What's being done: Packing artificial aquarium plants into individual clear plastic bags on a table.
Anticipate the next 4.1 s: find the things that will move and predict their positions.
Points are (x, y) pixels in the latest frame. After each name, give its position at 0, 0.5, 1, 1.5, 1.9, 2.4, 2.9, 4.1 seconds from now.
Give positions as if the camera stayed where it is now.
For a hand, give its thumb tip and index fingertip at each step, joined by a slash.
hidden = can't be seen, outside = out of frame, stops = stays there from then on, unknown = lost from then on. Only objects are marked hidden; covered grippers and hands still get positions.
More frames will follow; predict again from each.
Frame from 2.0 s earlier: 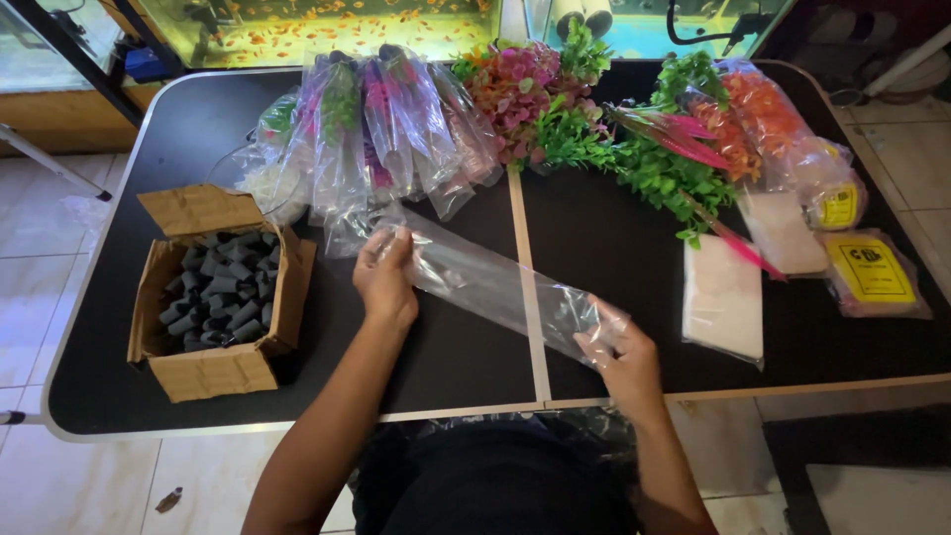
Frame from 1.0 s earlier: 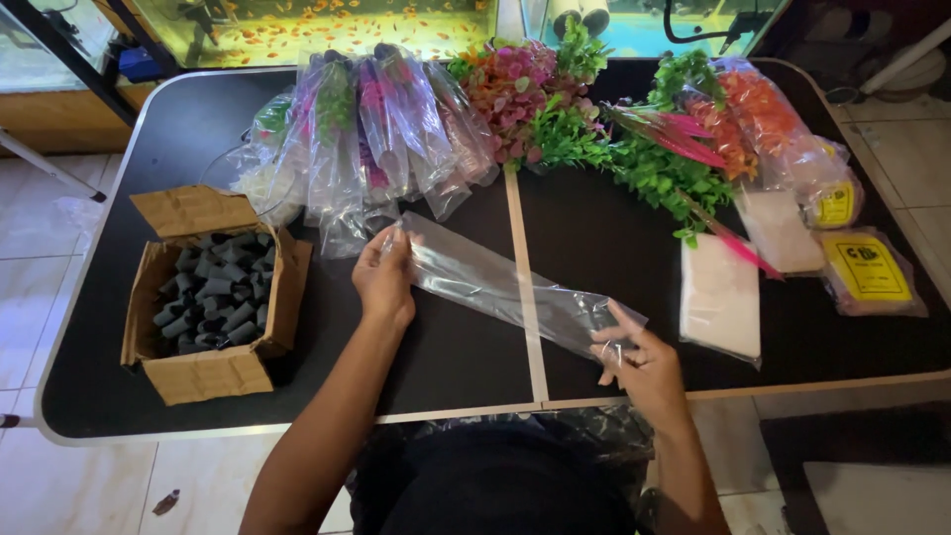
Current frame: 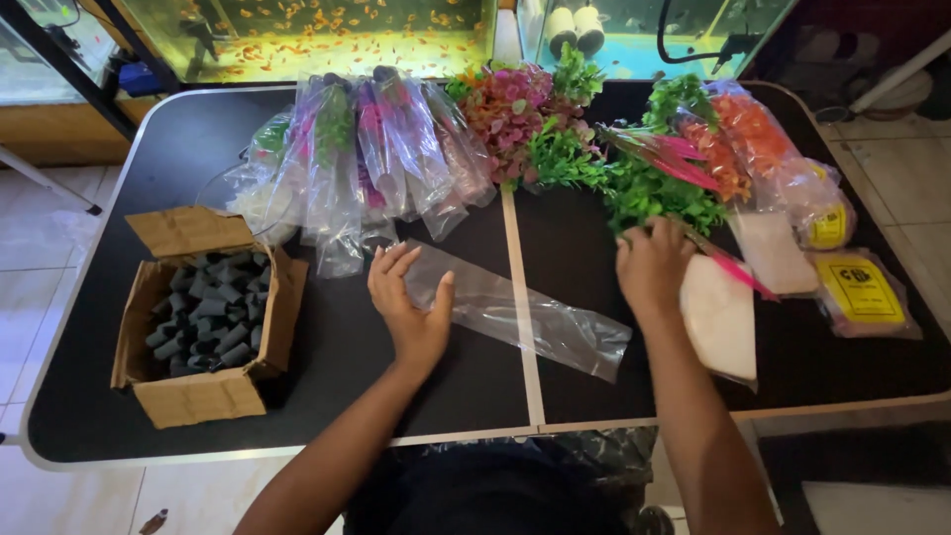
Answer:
long clear plastic bag: (513, 312) (495, 329) (491, 328) (473, 345) stops
green round-leaf artificial plant with black base: (651, 205) (586, 243) (575, 272) (591, 299) (545, 319) (547, 324) (530, 354) (524, 372)
left hand: (450, 276)/(418, 253) (460, 279)/(436, 256) (469, 285)/(448, 260) (473, 287)/(452, 262) (475, 285)/(477, 258) (489, 293)/(490, 270) (479, 286)/(486, 268) (495, 302)/(492, 281)
right hand: (622, 245)/(630, 238) (540, 301)/(543, 293) (531, 287)/(571, 221) (549, 297)/(571, 273) (513, 329)/(527, 292) (570, 365)/(570, 281) (531, 397)/(561, 303) (523, 336)/(519, 311)

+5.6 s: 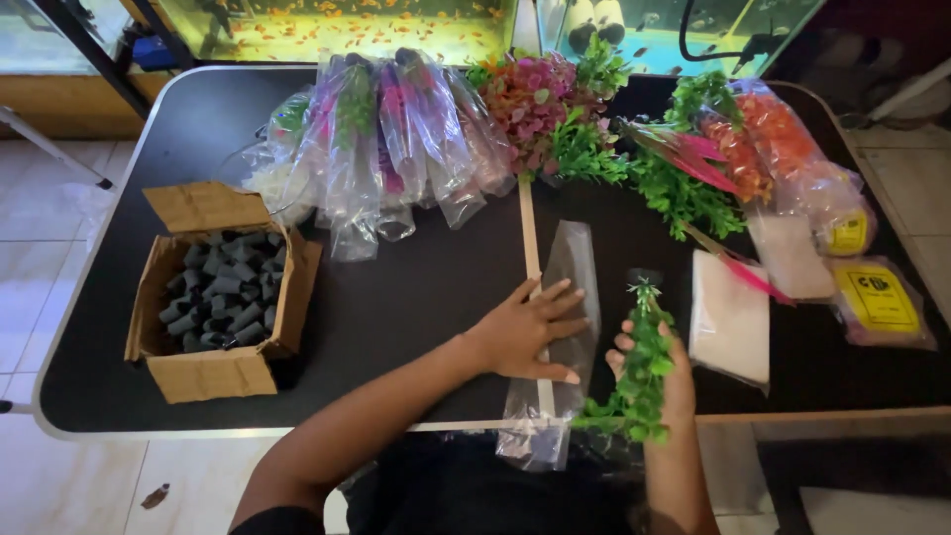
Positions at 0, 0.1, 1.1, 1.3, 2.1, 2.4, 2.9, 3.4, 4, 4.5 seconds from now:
long clear plastic bag: (553, 345) (552, 343) (549, 314) (559, 303) (535, 287) (529, 278) stops
green round-leaf artificial plant with black base: (642, 364) (643, 366) (639, 364) (640, 364) (637, 362) (637, 370) (624, 438) (614, 421) (586, 413) (585, 402)
left hand: (577, 382)/(586, 322) (577, 375)/(583, 315) (560, 312)/(558, 301) (554, 316)/(559, 308) (547, 407)/(530, 371) (546, 360)/(539, 353) (548, 346)/(552, 345) (551, 350)/(543, 354) (552, 360)/(542, 359) (555, 360)/(546, 362)
right hand: (660, 320)/(641, 322) (661, 320)/(643, 322) (658, 323)/(640, 324) (658, 322)/(640, 326) (650, 317)/(634, 320) (644, 329)/(628, 326) (607, 417)/(594, 380) (598, 391)/(585, 364) (581, 373)/(570, 351) (584, 361)/(566, 347)

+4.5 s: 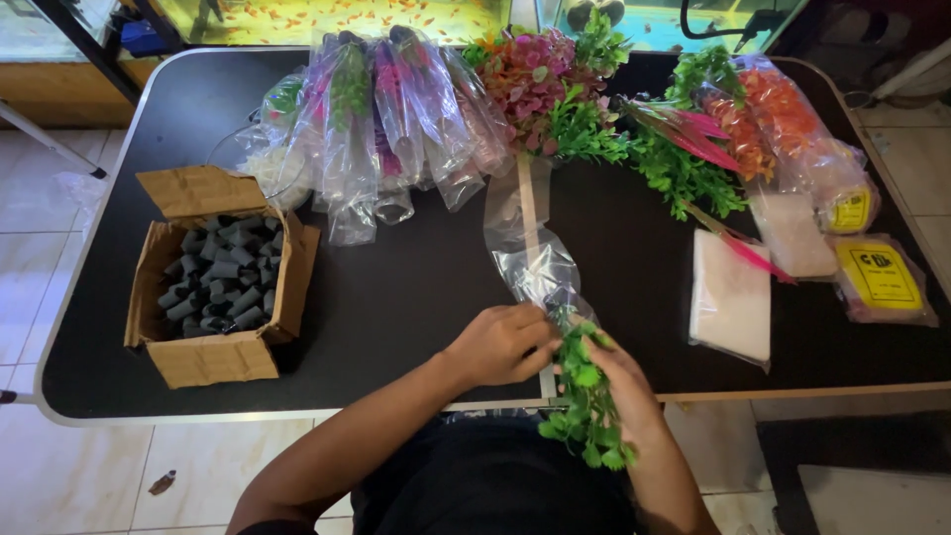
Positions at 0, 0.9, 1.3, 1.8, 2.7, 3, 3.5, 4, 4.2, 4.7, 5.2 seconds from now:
long clear plastic bag: (532, 251) (529, 251) (530, 249) (526, 253) (496, 254) (496, 262) (472, 277) (465, 280) (463, 282) (452, 286) (452, 286)
green round-leaf artificial plant with black base: (585, 383) (584, 372) (581, 365) (597, 357) (578, 358) (583, 355) (583, 341) (571, 335) (567, 329) (559, 325) (557, 325)
left hand: (555, 341)/(546, 344) (559, 343)/(552, 343) (557, 342)/(552, 343) (558, 336)/(548, 336) (568, 361)/(550, 340) (555, 363)/(574, 292) (568, 363)/(571, 306) (568, 362)/(576, 297) (562, 371)/(578, 293) (561, 346)/(568, 300) (574, 355)/(585, 306)
right hand: (584, 342)/(566, 329) (605, 336)/(583, 325) (575, 356)/(590, 326) (606, 344)/(597, 332) (564, 354)/(578, 318) (579, 348)/(581, 326) (583, 330)/(583, 313) (561, 393)/(571, 312) (575, 370)/(580, 308) (577, 342)/(578, 313) (564, 341)/(563, 319)

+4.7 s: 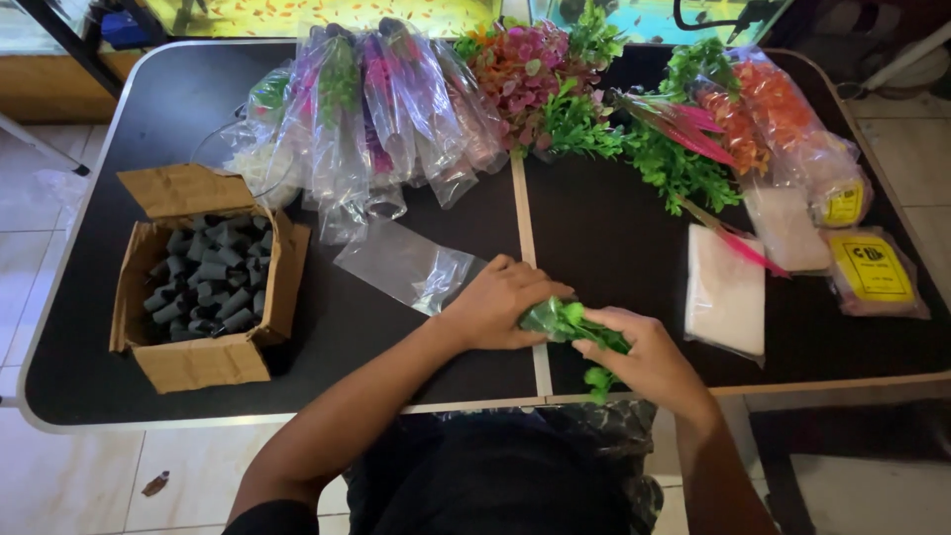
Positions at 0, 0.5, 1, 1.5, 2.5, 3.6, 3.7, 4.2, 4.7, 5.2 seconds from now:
long clear plastic bag: (450, 282) (451, 283) (448, 278) (450, 282) (443, 280) (450, 286) (449, 285) (457, 286) (477, 285) (530, 271)
green round-leaf artificial plant with black base: (559, 321) (557, 321) (549, 312) (552, 318) (535, 298) (529, 309) (528, 307) (528, 307) (529, 297) (571, 256)
left hand: (561, 342)/(568, 295) (574, 351)/(585, 301) (543, 343)/(557, 281) (561, 343)/(575, 295) (523, 325)/(532, 270) (543, 339)/(549, 291) (540, 337)/(546, 286) (550, 340)/(555, 291) (576, 329)/(574, 287) (604, 308)/(604, 207)
right hand: (577, 338)/(578, 308) (564, 337)/(563, 314) (582, 336)/(582, 308) (563, 335)/(562, 304) (575, 347)/(614, 290) (578, 331)/(566, 304) (577, 336)/(578, 300) (565, 321)/(561, 312) (573, 317)/(563, 302) (593, 279)/(585, 222)

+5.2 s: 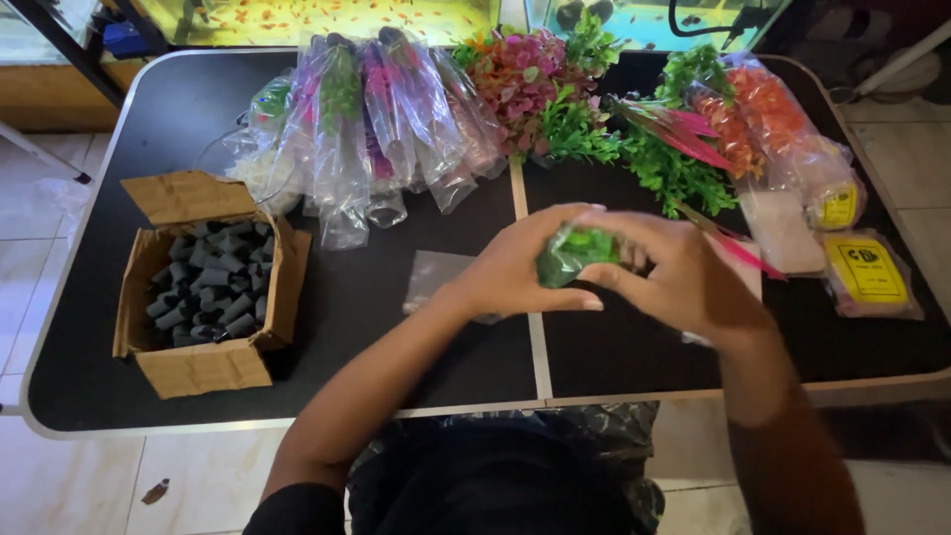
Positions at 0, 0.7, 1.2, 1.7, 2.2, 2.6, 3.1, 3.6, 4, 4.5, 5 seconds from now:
long clear plastic bag: (528, 270) (550, 256) (551, 278) (551, 287) (591, 215) (589, 214) (595, 221) (591, 218) (620, 221) (652, 200) (639, 189)
green round-leaf artificial plant with black base: (568, 256) (556, 247) (557, 273) (557, 278) (566, 253) (555, 233) (565, 225) (559, 220) (574, 231) (609, 225) (588, 211)
left hand: (601, 307)/(599, 207) (534, 281)/(565, 234) (553, 311)/(562, 287) (555, 312)/(562, 284) (534, 333)/(561, 294) (491, 306)/(519, 259) (497, 252)/(491, 213) (487, 224)/(474, 188) (501, 253)/(503, 208) (522, 285)/(540, 235) (516, 256)/(520, 214)
right hand: (589, 277)/(581, 222) (602, 227)/(591, 207) (607, 218)/(613, 210) (618, 249)/(619, 238) (643, 139)/(670, 132) (701, 153)/(738, 129) (724, 204)/(753, 204) (712, 236)/(739, 228) (755, 206)/(788, 205) (800, 97)/(832, 110) (793, 125)/(815, 129)

